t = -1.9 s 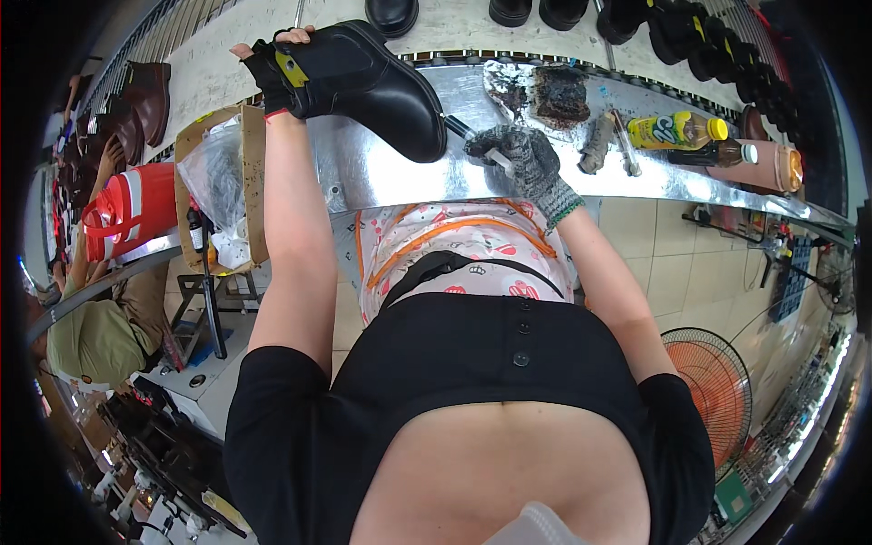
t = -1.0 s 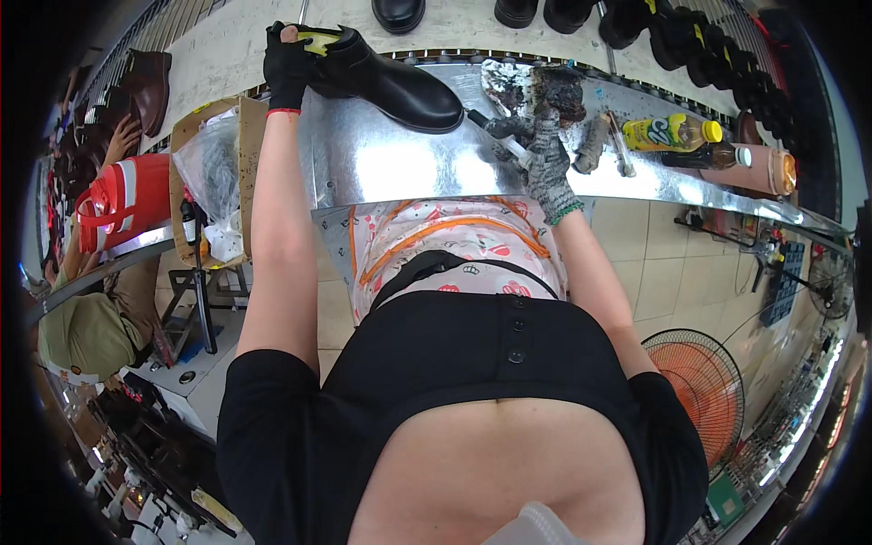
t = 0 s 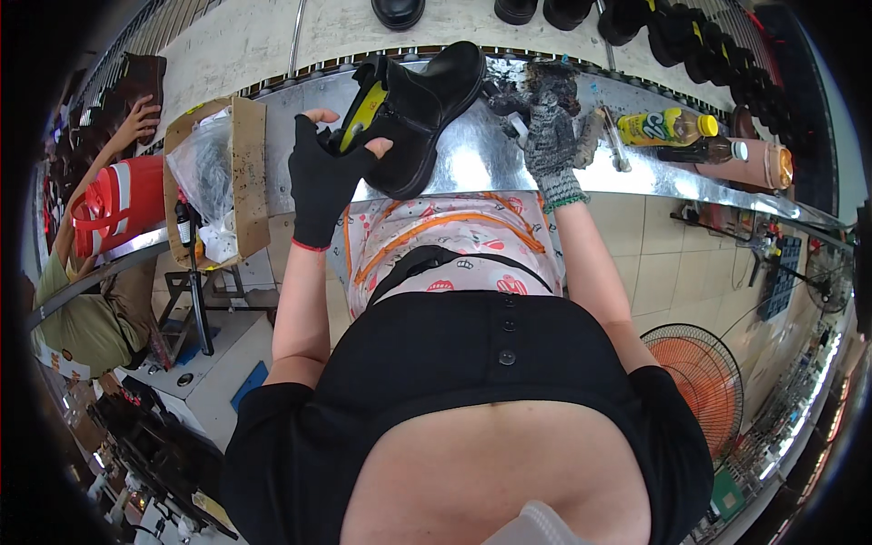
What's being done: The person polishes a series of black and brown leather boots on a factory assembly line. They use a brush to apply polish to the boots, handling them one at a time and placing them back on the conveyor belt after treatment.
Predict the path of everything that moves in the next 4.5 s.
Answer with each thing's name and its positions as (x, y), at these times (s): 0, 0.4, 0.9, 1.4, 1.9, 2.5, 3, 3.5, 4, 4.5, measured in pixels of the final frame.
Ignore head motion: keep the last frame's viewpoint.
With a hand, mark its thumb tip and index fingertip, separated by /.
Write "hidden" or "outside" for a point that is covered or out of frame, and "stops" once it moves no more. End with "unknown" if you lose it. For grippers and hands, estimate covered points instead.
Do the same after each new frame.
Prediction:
black leather ankle boot: (409, 116) (414, 123) (419, 125) (426, 122) (431, 113) (425, 103) outside outside stops
black leather ankle boot: (398, 12) (398, 12) (398, 12) (398, 12) (398, 12) (398, 12) (398, 12) outside outside (372, 76)
syringe of black polish: (508, 116) (488, 129) (500, 153) (516, 186) (526, 192) (565, 172) (549, 157) (542, 161) (546, 162) (548, 155)
left hand: (385, 140)/(337, 120) (391, 176)/(354, 149) (401, 198)/(383, 162) (424, 188)/(404, 162) (418, 157)/(423, 143) (395, 129)/(402, 108) outside outside outside (374, 91)/(351, 70)
right hand: (511, 109)/(508, 99) (494, 137)/(480, 128) (502, 152)/(498, 140) (526, 196)/(516, 190) (539, 225)/(525, 207) (559, 184)/(572, 161) (540, 168)/(553, 149) (536, 174)/(551, 153) (540, 172)/(553, 152) (541, 164)/(560, 143)

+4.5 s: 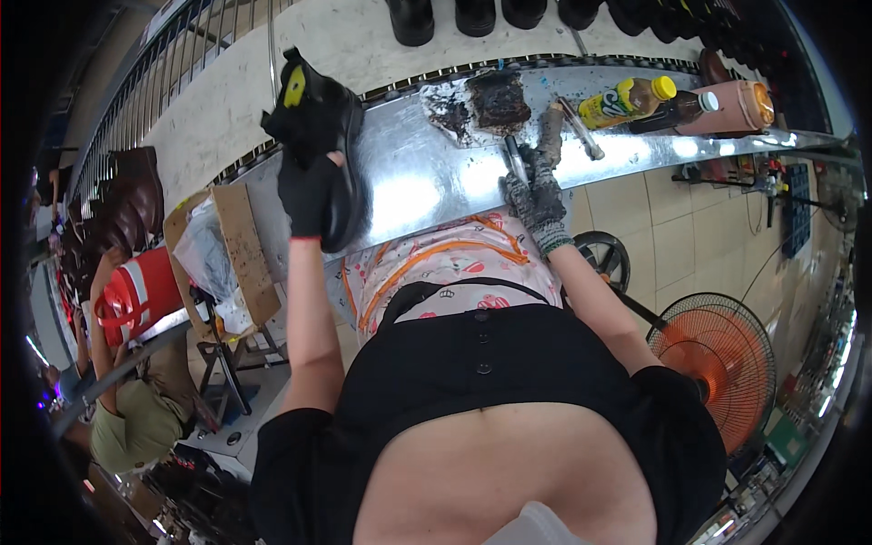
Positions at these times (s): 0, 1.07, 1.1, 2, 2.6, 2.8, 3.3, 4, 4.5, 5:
black leather ankle boot: (322, 143) (318, 189) (318, 190) (326, 199) (305, 182) (302, 179) (300, 178) (327, 155) (330, 153) (337, 182)
syringe of black polish: (516, 162) (514, 149) (508, 144) (421, 143) (385, 156) (380, 165) (400, 181) (451, 176) (468, 159) (471, 150)
left hand: (331, 154)/(307, 137) (212, 155)/(282, 185) (213, 159)/(284, 189) (219, 171)/(298, 197) (191, 159)/(250, 173) (188, 160)/(242, 170) (189, 158)/(236, 160) (214, 132)/(251, 113) (246, 125)/(233, 124) (293, 182)/(247, 194)
right hand: (512, 174)/(525, 147) (528, 186)/(521, 173) (525, 185)/(517, 171) (451, 205)/(430, 172) (410, 178)/(387, 174) (401, 181)/(383, 184) (416, 177)/(407, 188) (479, 144)/(451, 171) (472, 157)/(466, 151) (487, 135)/(479, 129)

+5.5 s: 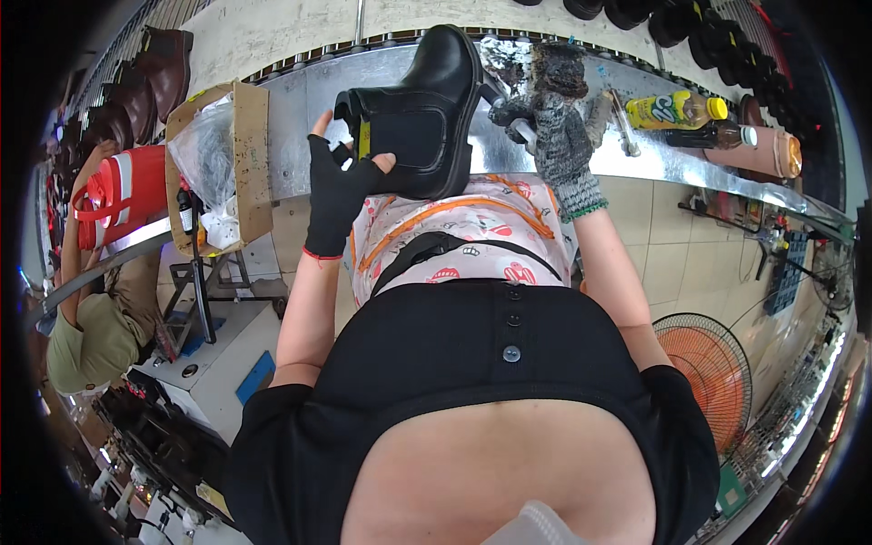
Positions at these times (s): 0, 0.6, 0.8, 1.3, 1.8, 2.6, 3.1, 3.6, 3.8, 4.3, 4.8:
black leather ankle boot: (416, 120) (439, 122) (446, 118) (450, 91) outside outside stops
syringe of black polish: (511, 117) (529, 157) (542, 170) (553, 163) (569, 120) (508, 76) (379, 61) (409, 111) (440, 131) (466, 103) (443, 92)
syringe of brown polish: (623, 124) (623, 124) (623, 124) (623, 124) (623, 124) (623, 124) (615, 108) (604, 89) (598, 80) (495, 101) (472, 130)
left hand: (389, 156)/(344, 119) (431, 171)/(428, 144) (436, 162)/(436, 137) (416, 113)/(434, 110) (413, 11)/(420, 9) (500, 57)/(519, 87) (356, 37)/(381, 45) (413, 76)/(425, 84) (463, 84)/(470, 75) (485, 116)/(489, 102) (461, 97)/(452, 86)
right hand: (523, 107)/(504, 104) (538, 154)/(524, 151) (555, 169)/(539, 171) (564, 217)/(550, 193) (553, 142)/(566, 115) (515, 112)/(540, 71) (579, 86)/(587, 64) (616, 62)/(615, 55) (608, 80)/(617, 23) (541, 63)/(544, 42) (561, 64)/(553, 53)

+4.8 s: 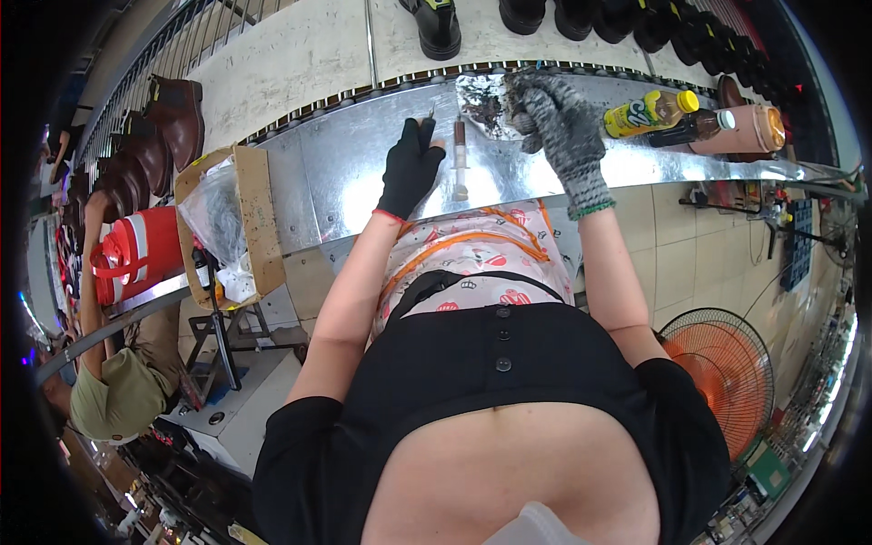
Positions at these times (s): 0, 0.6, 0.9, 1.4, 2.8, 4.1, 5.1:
syringe of black polish: (426, 136) (428, 191) (429, 192) (427, 193) hidden hidden hidden
brown leather ankle boot: (730, 93) (730, 93) (730, 93) (730, 93) (730, 93) (730, 93) (746, 163)
left hand: (444, 139)/(434, 129) (440, 154)/(447, 124) (440, 157)/(448, 126) (439, 157)/(447, 126) (155, 177)/(148, 188) (245, 165)/(210, 165) (344, 161)/(320, 149)
right hand: (528, 92)/(520, 82) (472, 100)/(461, 91) (470, 99)/(457, 92) (470, 96)/(462, 88) (513, 169)/(504, 146) (728, 178)/(730, 183) (746, 167)/(755, 187)

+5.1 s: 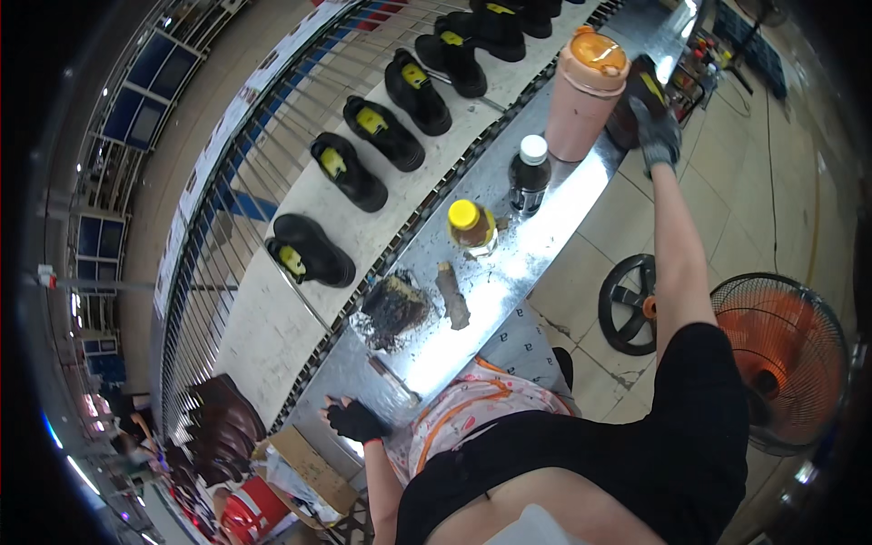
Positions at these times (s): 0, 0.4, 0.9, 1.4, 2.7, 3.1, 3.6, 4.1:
syringe of brown polish: (394, 380) (394, 380) (389, 375) (385, 370) (439, 332) (436, 329) (440, 338) (417, 332)
brown leather ankle boot: (632, 104) (478, 439) (359, 374) (369, 394) stops
left hand: (345, 394)/(325, 394) (356, 394)/(333, 393) (320, 414)/(316, 401) (349, 447)/(334, 428) (339, 437)/(326, 426) stops
right hand: (639, 102)/(669, 102) (697, 254)/(738, 224) (388, 391)/(381, 347) (402, 387)/(386, 364) (447, 349)/(443, 312) (451, 348)/(449, 332) (454, 353)/(450, 336) (444, 341)/(434, 337)

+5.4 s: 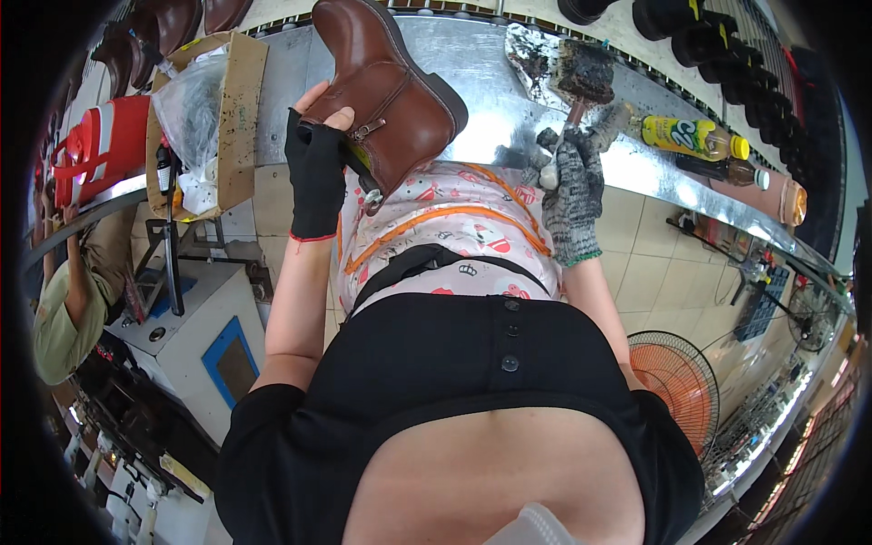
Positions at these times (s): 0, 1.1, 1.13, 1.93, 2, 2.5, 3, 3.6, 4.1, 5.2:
syringe of brown polish: (567, 134) (480, 129) (480, 129) (493, 145) (495, 143) (522, 155) (576, 34) (565, 141) (572, 141) (572, 114)
brown leather ankle boot: (388, 98) (385, 99) (385, 99) (387, 94) (387, 90) (379, 79) (429, 66) (349, 38) (403, 51) (424, 62)
left hand: (347, 112)/(331, 86) (354, 108)/(338, 81) (354, 108)/(338, 81) (333, 97)/(328, 73) (324, 95)/(320, 72) (292, 93)/(305, 71) (368, 153)/(337, 80) (314, 70)/(280, 33) (378, 90)/(339, 40) (404, 109)/(360, 57)
right hand: (567, 145)/(565, 132) (493, 163)/(483, 141) (492, 163)/(483, 141) (510, 190)/(490, 159) (510, 197)/(492, 160) (539, 168)/(518, 150) (542, 63)/(545, 33) (557, 155)/(567, 130) (573, 156)/(575, 138) (560, 219)/(564, 142)

